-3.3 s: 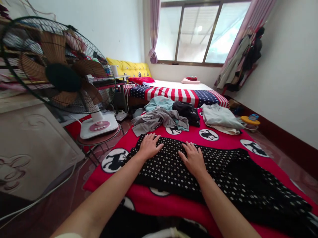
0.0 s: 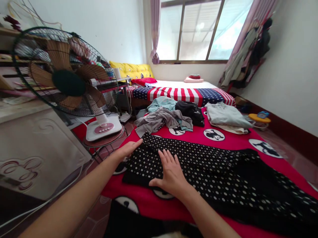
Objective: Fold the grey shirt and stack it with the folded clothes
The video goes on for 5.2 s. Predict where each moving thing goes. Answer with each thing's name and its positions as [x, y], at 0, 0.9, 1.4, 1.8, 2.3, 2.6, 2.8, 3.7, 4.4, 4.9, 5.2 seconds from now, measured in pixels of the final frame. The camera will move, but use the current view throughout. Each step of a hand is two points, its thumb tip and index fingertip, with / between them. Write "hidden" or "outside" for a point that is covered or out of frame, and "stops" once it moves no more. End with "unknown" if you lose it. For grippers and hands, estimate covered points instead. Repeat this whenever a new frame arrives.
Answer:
black polka-dot garment: hidden [220, 172] [244, 187] [230, 179] [237, 182] [216, 168] [196, 152] [196, 158] [193, 157] [195, 153] [193, 157]
right hand: [150, 183]/[158, 152] [226, 146]/[227, 142] [288, 175]/[309, 166] [267, 184]/[272, 176] [273, 189]/[284, 180] [245, 149]/[243, 136] [220, 135]/[225, 123] [226, 182]/[235, 197] [219, 149]/[223, 144] [231, 139]/[235, 131] [224, 143]/[223, 141]

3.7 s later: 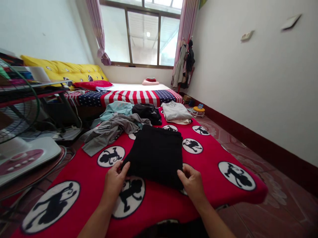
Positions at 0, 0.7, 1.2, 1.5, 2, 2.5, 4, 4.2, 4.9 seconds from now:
black polka-dot garment: [157, 155] [157, 154] [158, 149] [157, 152] [160, 155] [159, 153] [152, 148] [152, 147] hidden
left hand: [130, 162]/[128, 163] [147, 138]/[140, 132] [153, 124]/[150, 124] [151, 131]/[147, 131] [163, 143]/[165, 136] [156, 138]/[154, 130] [121, 153]/[123, 154] [123, 155]/[125, 156] [130, 151]/[132, 151]
right hand: [178, 168]/[185, 177] [173, 141]/[176, 136] [178, 130]/[180, 123] [176, 135]/[176, 133] [165, 138]/[163, 131] [171, 136]/[172, 131] [145, 176]/[141, 154] [149, 166]/[142, 151] unknown

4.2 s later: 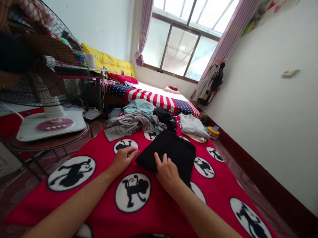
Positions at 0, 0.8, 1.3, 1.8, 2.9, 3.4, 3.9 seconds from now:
black polka-dot garment: [170, 154] hidden hidden [190, 121] [193, 123] stops
grey shirt: [133, 124] [133, 124] [133, 124] [133, 124] [133, 124] [155, 133] [172, 159]
left hand: [139, 151]/[139, 153] [145, 150]/[145, 150] [158, 155]/[161, 157] [158, 156]/[161, 158] [132, 132]/[128, 118] [166, 150]/[167, 135] [168, 158]/[172, 146]

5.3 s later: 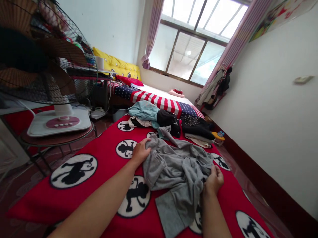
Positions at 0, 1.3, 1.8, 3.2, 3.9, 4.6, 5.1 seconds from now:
grey shirt: [176, 172] [172, 157] [172, 159] [158, 170] [154, 172] [160, 149] [159, 153]
left hand: [150, 145]/[150, 138] [159, 157]/[159, 155] [160, 160]/[161, 157] [149, 141]/[149, 139] [138, 140]/[136, 140] [155, 156]/[157, 144] [134, 169]/[132, 167]
right hand: [214, 166]/[215, 166] [202, 163]/[204, 165] [196, 162]/[196, 159] [193, 155]/[191, 153] [191, 154]/[189, 155] [193, 154]/[196, 149] [212, 183]/[209, 184]

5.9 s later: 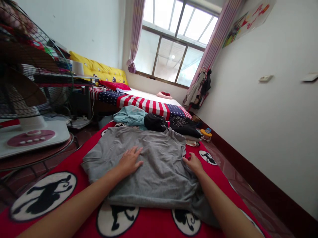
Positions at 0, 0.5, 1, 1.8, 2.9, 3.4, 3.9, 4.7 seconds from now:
grey shirt: [152, 169] [150, 170] [150, 169] [143, 168] [143, 166] [144, 166] [138, 161] [133, 158]
left hand: [143, 160]/[143, 149] [142, 162]/[142, 152] [142, 162]/[143, 153] [112, 192]/[116, 170] [145, 172]/[146, 159] [146, 171]/[147, 159] [145, 192]/[149, 183] [138, 165]/[137, 166]
right hand: [184, 157]/[188, 152] [198, 157]/[195, 156] [155, 152]/[155, 143] [149, 159]/[151, 149] [163, 204]/[158, 196] [178, 211]/[178, 194] [193, 183]/[191, 182] [176, 188]/[170, 180]

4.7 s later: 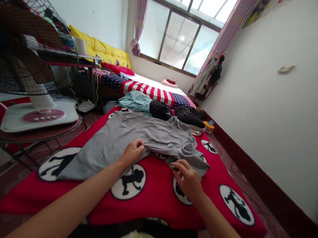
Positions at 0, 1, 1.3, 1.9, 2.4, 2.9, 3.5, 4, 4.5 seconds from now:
grey shirt: [139, 140] [147, 150] [149, 147] [141, 149] [140, 150] [147, 151] [139, 154] [142, 148] [141, 143]
left hand: [144, 147]/[143, 148] [152, 134]/[156, 129] [150, 124]/[153, 115] [155, 153]/[156, 153] [154, 152]/[156, 152] [146, 113]/[148, 113] [125, 121]/[126, 116] [114, 109]/[113, 105] [148, 165]/[152, 161]
right hand: [178, 169]/[174, 162] [184, 139]/[182, 138] [175, 120]/[174, 117] [167, 131]/[162, 122] [179, 113]/[179, 110] [185, 136]/[185, 133] [174, 130]/[176, 128] [184, 120]/[187, 118] [194, 145]/[193, 145]

